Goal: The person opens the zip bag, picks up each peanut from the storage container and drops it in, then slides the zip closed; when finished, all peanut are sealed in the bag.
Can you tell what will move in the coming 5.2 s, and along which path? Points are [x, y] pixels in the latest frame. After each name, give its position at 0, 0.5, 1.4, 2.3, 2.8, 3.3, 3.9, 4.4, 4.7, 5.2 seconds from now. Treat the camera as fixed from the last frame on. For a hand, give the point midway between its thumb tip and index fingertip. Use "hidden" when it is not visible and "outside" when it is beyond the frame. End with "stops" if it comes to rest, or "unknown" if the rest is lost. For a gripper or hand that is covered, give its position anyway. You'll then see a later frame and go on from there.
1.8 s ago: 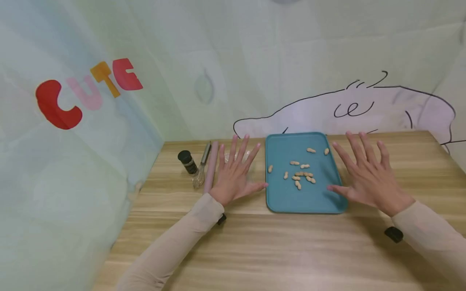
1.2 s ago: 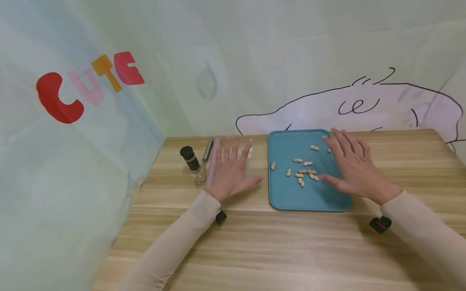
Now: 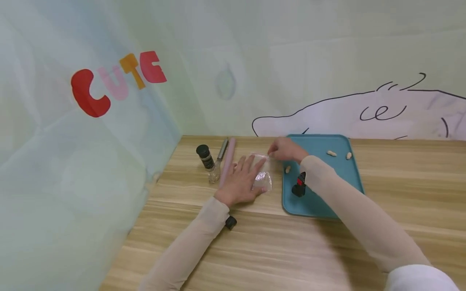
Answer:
clear zip bag: [260, 172] [268, 173] [272, 184] [266, 174] [269, 176] stops
peanut in shell: [288, 169] [288, 169] [288, 169] [288, 169] [288, 162] [278, 160] hidden hidden hidden hidden
left hand: [257, 172] [258, 167] [262, 164] [261, 163] [263, 165] stops
right hand: [260, 154] [265, 155] [269, 161] [277, 162] [280, 163] [272, 159] [273, 163] [284, 165] [292, 169] [295, 174]

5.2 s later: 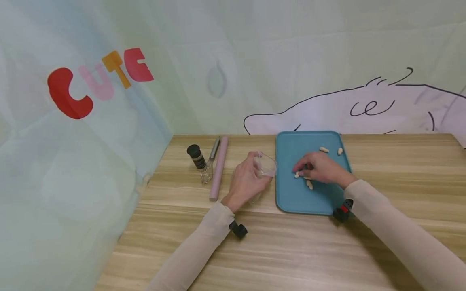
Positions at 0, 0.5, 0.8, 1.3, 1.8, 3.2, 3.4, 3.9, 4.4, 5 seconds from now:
peanut in shell: [297, 175] [295, 171] [293, 163] [282, 154] [269, 161] hidden hidden hidden hidden hidden
peanut in shell: [324, 150] [324, 150] [324, 150] [324, 150] [324, 150] [324, 150] [324, 149] [324, 150] [317, 146] [294, 149]
right hand: [287, 172] [287, 169] [285, 162] [274, 154] [262, 159] [311, 149] [314, 150] [315, 150] [307, 147] [286, 150]

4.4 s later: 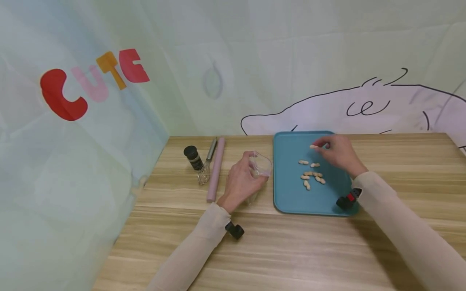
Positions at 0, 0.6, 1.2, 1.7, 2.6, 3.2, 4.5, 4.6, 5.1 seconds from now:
peanut in shell: [314, 146] [292, 150] [273, 159] [269, 163] hidden hidden hidden hidden hidden
peanut in shell: [304, 162] [304, 162] hidden hidden hidden [302, 162] [284, 158] [282, 158] [272, 164]
right hand: [304, 147] [283, 150] [264, 160] [262, 161] [286, 159] [294, 162] [276, 158] [274, 159] [265, 164]

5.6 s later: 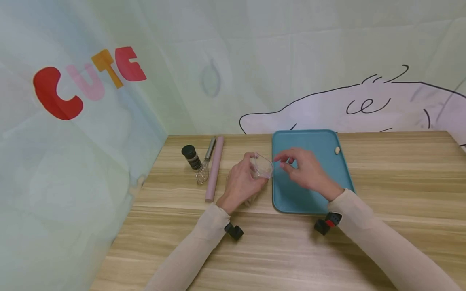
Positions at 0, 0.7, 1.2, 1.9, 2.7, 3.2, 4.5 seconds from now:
peanut in shell: [316, 164] [316, 164] [315, 164] [308, 159] [275, 165] [274, 167] hidden
right hand: [270, 162] [308, 160] [307, 162] [300, 161] [268, 164] [266, 165] [310, 172]

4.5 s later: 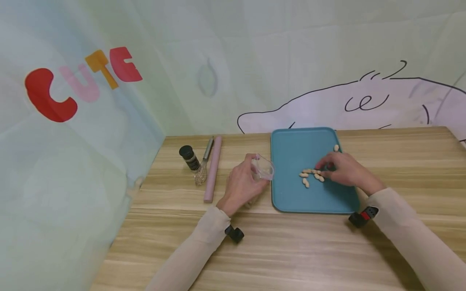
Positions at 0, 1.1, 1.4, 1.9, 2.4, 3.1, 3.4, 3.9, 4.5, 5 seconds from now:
peanut in shell: [317, 171] [303, 160] [288, 161] [276, 166] [275, 167] hidden hidden hidden hidden hidden
peanut in shell: [307, 171] [307, 171] [307, 171] [307, 171] [307, 171] [307, 171] [307, 171] [306, 169] [296, 162] [279, 162]
right hand: [309, 170] [294, 161] [281, 161] [269, 164] [269, 165] [292, 163] [298, 169] [297, 168] [286, 162] [271, 161]

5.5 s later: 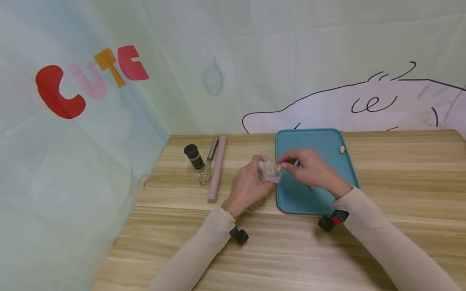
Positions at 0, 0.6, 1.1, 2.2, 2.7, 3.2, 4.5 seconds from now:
peanut in shell: hidden hidden [308, 176] [303, 166] [290, 161] [279, 166] hidden
right hand: [271, 164] [277, 163] [299, 173] [296, 167] [283, 162] [273, 165] [305, 172]

